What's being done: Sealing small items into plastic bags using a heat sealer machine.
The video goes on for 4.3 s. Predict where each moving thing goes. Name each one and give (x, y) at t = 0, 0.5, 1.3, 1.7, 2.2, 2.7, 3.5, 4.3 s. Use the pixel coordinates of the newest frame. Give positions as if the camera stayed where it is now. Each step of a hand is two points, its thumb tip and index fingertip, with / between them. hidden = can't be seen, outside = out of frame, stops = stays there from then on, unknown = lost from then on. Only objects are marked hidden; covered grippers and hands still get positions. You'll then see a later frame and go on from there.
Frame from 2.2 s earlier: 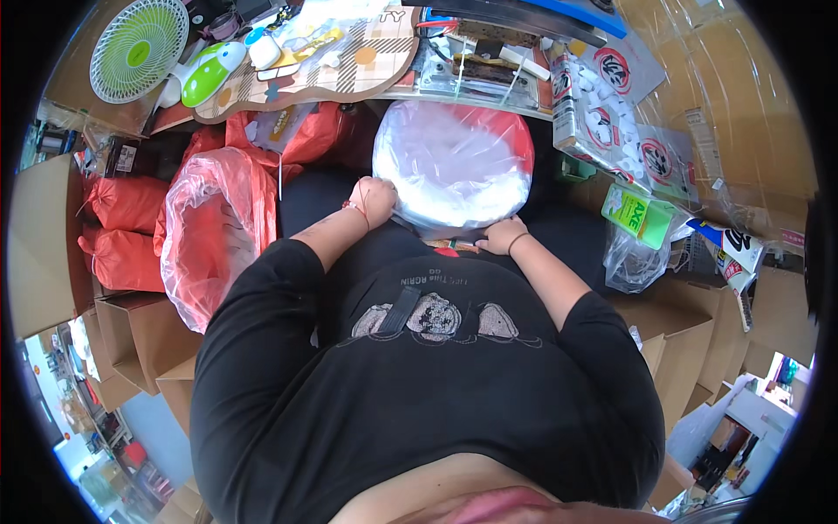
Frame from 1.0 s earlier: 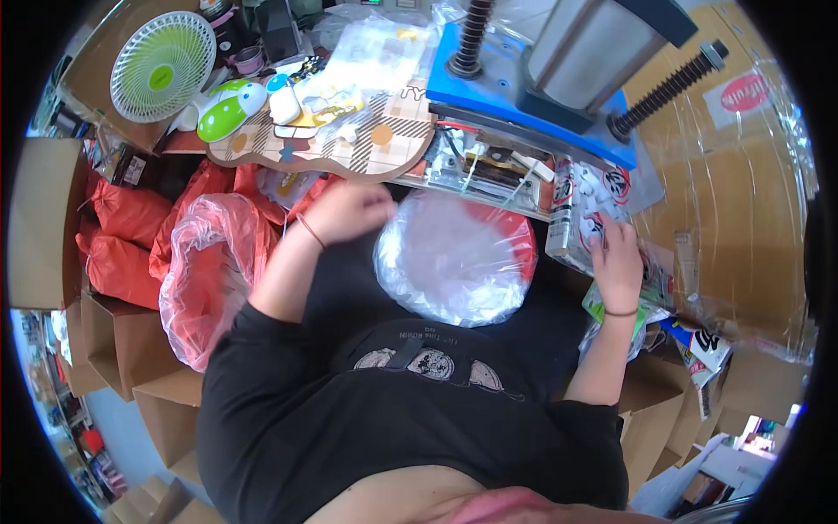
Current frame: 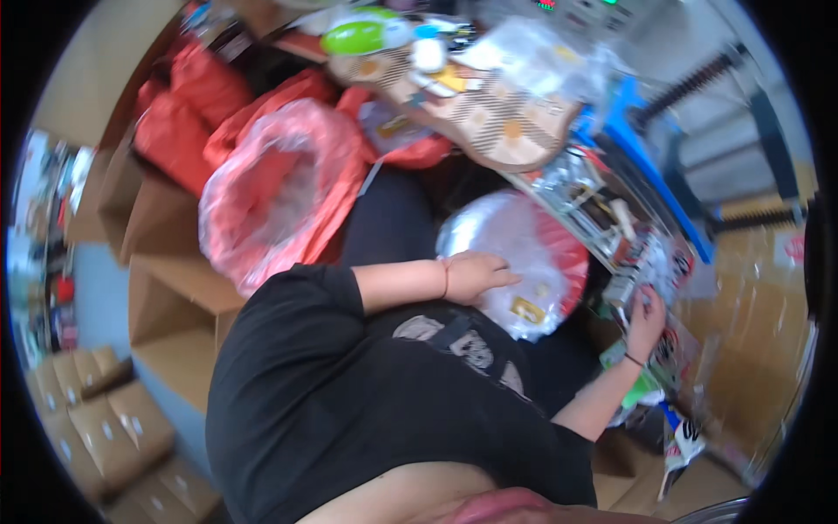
stack of translucent pouches with gold labels: hidden hidden hidden hidden hidden hidden (265, 241) (502, 332)
left hand: (493, 291)/(511, 277) (278, 239)/(280, 234) (269, 254)/(268, 250) (277, 204)/(277, 203) (284, 194)/(286, 194) (291, 208)/(271, 213) (265, 212)/(242, 199) (476, 321)/(513, 272)
right hand: (640, 293)/(641, 290) (643, 289)/(645, 285) (648, 294)/(648, 289) (646, 295)/(647, 290) (645, 296)/(646, 296) (644, 293)/(645, 292) (639, 289)/(641, 289) (570, 311)/(534, 272)

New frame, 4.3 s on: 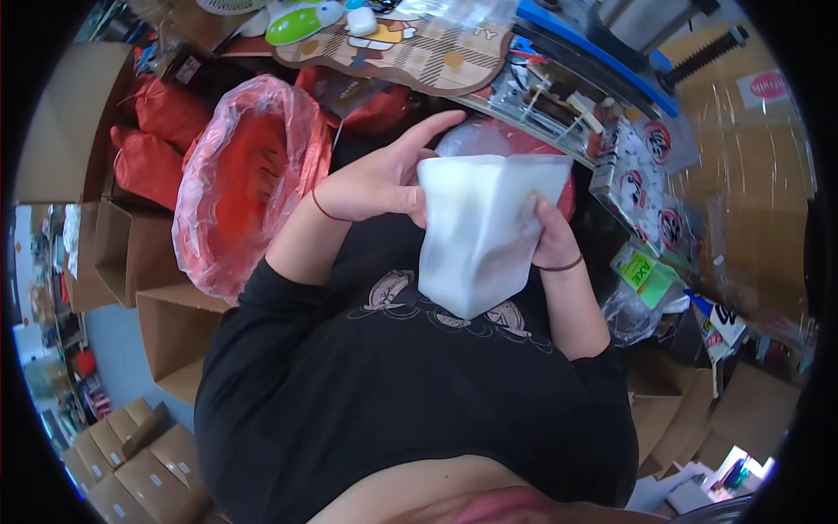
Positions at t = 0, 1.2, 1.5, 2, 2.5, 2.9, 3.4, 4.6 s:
stack of translucent pouches with gold labels: (484, 229) (510, 230) (494, 243) (487, 250) (485, 285) (485, 264) (506, 229) (493, 272)
left hand: (444, 208)/(474, 164) (463, 219)/(473, 190) (461, 214)/(482, 190) (478, 226)/(495, 209) (491, 237)/(517, 229) (482, 213)/(489, 221) (446, 179)/(463, 168) (378, 199)/(485, 176)
right hand: (549, 194)/(505, 173) (586, 228)/(579, 204) (614, 282)/(609, 246) (560, 286)/(563, 248) (496, 276)/(499, 238) (520, 298)/(538, 251) (569, 280)/(577, 226) (543, 302)/(546, 242)

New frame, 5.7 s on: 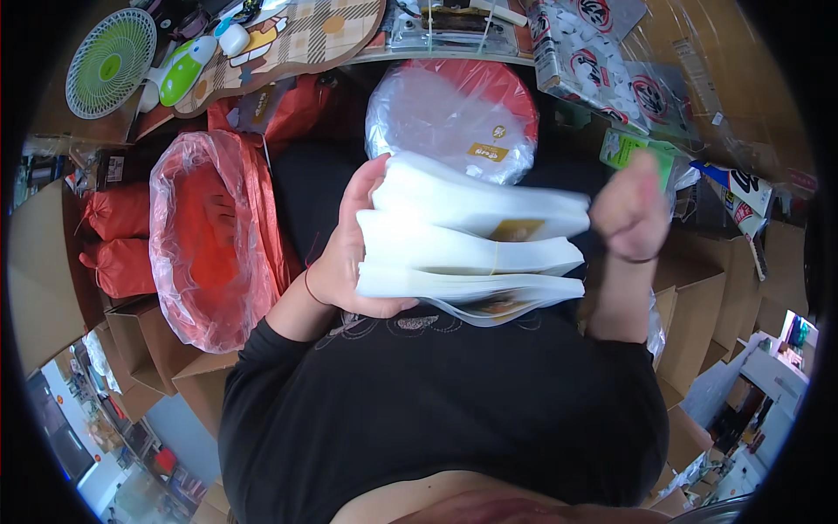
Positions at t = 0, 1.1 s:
stack of translucent pouches with gold labels: (465, 242) (323, 140)
thin rubber band: (503, 265) (580, 217)
left hand: (411, 300)/(382, 153) (278, 192)/(286, 127)
right hand: (662, 187)/(643, 186) (598, 209)/(602, 212)

